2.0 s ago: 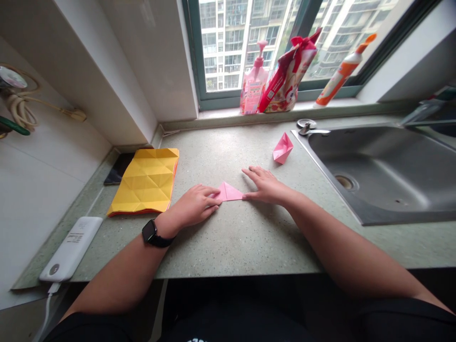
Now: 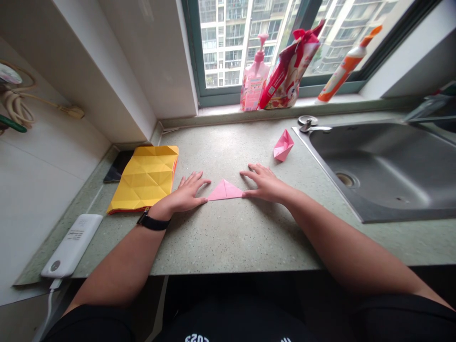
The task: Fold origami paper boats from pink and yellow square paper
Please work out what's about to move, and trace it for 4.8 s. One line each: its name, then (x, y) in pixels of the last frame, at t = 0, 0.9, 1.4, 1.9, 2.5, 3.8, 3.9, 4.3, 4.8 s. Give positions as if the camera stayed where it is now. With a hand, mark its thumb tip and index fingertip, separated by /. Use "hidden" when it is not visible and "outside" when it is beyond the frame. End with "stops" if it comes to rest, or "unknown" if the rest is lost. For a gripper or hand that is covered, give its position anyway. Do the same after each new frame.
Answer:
pink origami paper boat: (224, 191) (225, 192) (224, 190) (222, 187) (225, 186) (226, 187) (225, 191) (225, 193) (228, 200)
left hand: (204, 201)/(209, 186) (223, 202)/(226, 184) (220, 196)/(226, 186) (215, 183)/(224, 179) (217, 185)/(222, 179) (223, 193)/(223, 190) (224, 195)/(224, 191) (222, 196)/(223, 197) (222, 196)/(223, 198)
right hand: (241, 195)/(238, 174) (236, 202)/(232, 192) (233, 189)/(232, 190) (229, 193)/(231, 187) (233, 182)/(228, 181) (231, 189)/(227, 190) (231, 190)/(227, 191) (231, 190)/(226, 192) (232, 191)/(229, 196)

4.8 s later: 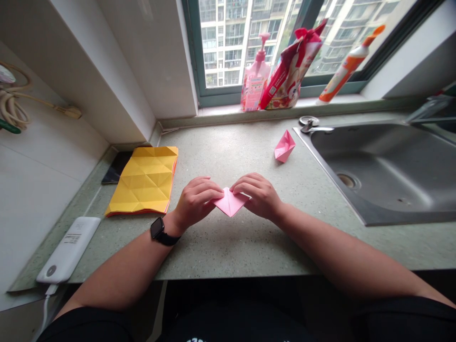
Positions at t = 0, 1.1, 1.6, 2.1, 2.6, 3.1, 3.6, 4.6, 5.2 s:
pink origami paper boat: (229, 202) (224, 191) (226, 192) (226, 202) (221, 199) stops
left hand: (223, 199)/(224, 201) (225, 197)/(224, 200) (220, 192)/(214, 200) (220, 189)/(211, 205) (216, 191)/(216, 190) (219, 201)/(217, 201) (223, 209)/(217, 201) (222, 208)/(217, 202) (215, 203)/(215, 198)
right hand: (233, 193)/(230, 198) (233, 190)/(231, 193) (234, 189)/(232, 192) (231, 191)/(235, 198) (226, 199)/(222, 197) (224, 200)/(218, 196) (223, 206)/(217, 195) (222, 209)/(218, 195) (227, 201)/(221, 190)

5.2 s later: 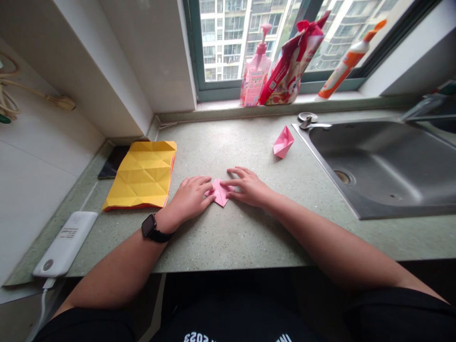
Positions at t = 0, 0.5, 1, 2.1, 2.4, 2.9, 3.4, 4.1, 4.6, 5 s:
pink origami paper boat: (220, 193) (220, 193) (221, 191) (225, 188) (225, 187) (226, 184) (226, 173) (229, 170) (227, 184) (230, 180)
left hand: (214, 198)/(214, 194) (212, 196)/(215, 185) (215, 195)/(215, 181) (225, 192)/(224, 190) (223, 192)/(224, 192) (213, 183)/(212, 184) (197, 171)/(196, 173) (203, 181)/(206, 175) (218, 194)/(222, 192) (215, 188)/(218, 181)
right hand: (225, 196)/(220, 186) (224, 196)/(219, 181) (233, 185)/(224, 182) (228, 189)/(229, 193) (228, 190)/(230, 194) (238, 183)/(236, 186) (253, 169)/(251, 171) (258, 163)/(256, 165) (246, 180)/(243, 183) (234, 186)/(232, 183)

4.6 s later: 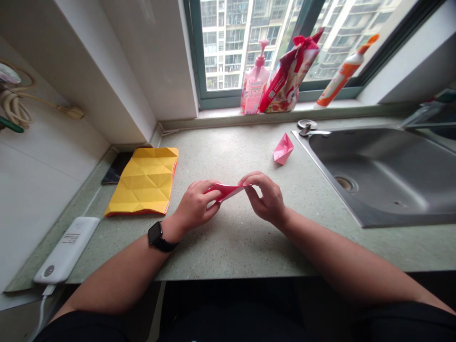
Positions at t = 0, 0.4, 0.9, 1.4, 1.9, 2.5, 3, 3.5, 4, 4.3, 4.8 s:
pink origami paper boat: (228, 191) (230, 187) (233, 198) (225, 192) (221, 194) (219, 191) (216, 189) (218, 189) stops
left hand: (218, 200)/(223, 199) (216, 194)/(219, 187) (220, 198)/(221, 199) (211, 192)/(214, 196) (223, 206)/(223, 190) (220, 206)/(220, 184) (212, 200)/(208, 180) (209, 190)/(204, 172) (212, 192)/(211, 176) (211, 189)/(208, 173) (213, 197)/(216, 180)
right hand: (246, 187)/(244, 189) (234, 192)/(233, 190) (234, 196)/(232, 198) (240, 182)/(229, 181) (222, 210)/(218, 191) (221, 210)/(218, 188) (225, 209)/(222, 187) (227, 211)/(223, 186) (227, 211)/(223, 187) (226, 210)/(223, 187) (232, 199)/(226, 181)

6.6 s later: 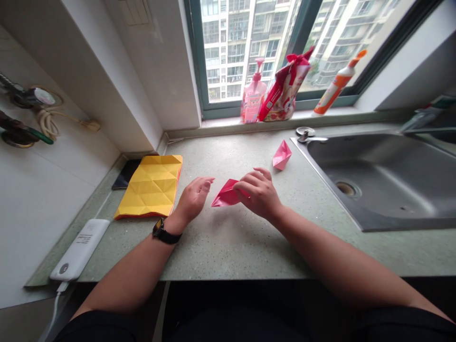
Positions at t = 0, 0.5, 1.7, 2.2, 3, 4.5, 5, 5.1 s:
pink origami paper boat: (227, 194) (262, 160) (308, 146) (306, 147) (248, 180) (246, 185) (237, 188) (237, 188)
pink origami paper boat: (281, 156) (281, 156) (279, 157) (274, 159) (234, 187) (239, 195) (233, 194) (233, 194)
left hand: (210, 183)/(215, 182) (208, 184)/(211, 185) (275, 158)/(270, 158) (264, 161)/(257, 162) (221, 185)/(216, 190) (230, 186)/(225, 193) (229, 179)/(220, 191) (229, 181)/(220, 192)
right hand: (236, 188)/(232, 194) (272, 161)/(266, 162) (312, 147)/(308, 152) (311, 148)/(307, 152) (247, 176)/(255, 182) (246, 181)/(252, 188) (238, 187)/(244, 192) (238, 187)/(244, 192)

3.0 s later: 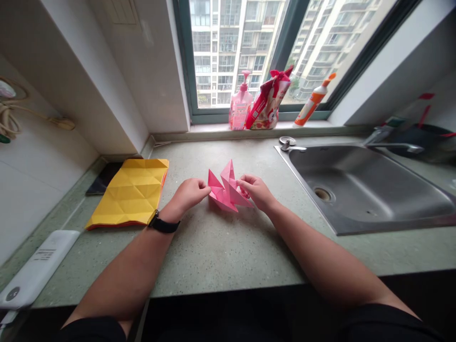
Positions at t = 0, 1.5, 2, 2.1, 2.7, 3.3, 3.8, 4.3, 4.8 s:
pink origami paper boat: (234, 186) (232, 191) (224, 194) (224, 194) (220, 194) (222, 193) (222, 196) (217, 199) (219, 192)
pink origami paper boat: (220, 194) (225, 202) (219, 201) (219, 201) (217, 200) (222, 203) (222, 207) (216, 209) (218, 199)
left hand: (208, 191)/(203, 196) (216, 192)/(211, 199) (215, 185)/(206, 197) (216, 187)/(206, 198) (212, 194)/(207, 201) (211, 193)/(209, 194) (214, 197)/(216, 200) (213, 191)/(219, 188) (202, 182)/(209, 179)
right hand: (234, 182)/(241, 188) (232, 188)/(238, 194) (225, 193)/(231, 198) (225, 193)/(230, 198) (228, 188)/(229, 192) (232, 194)/(228, 193) (231, 197)/(225, 193) (230, 192)/(225, 192) (227, 205)/(229, 206)

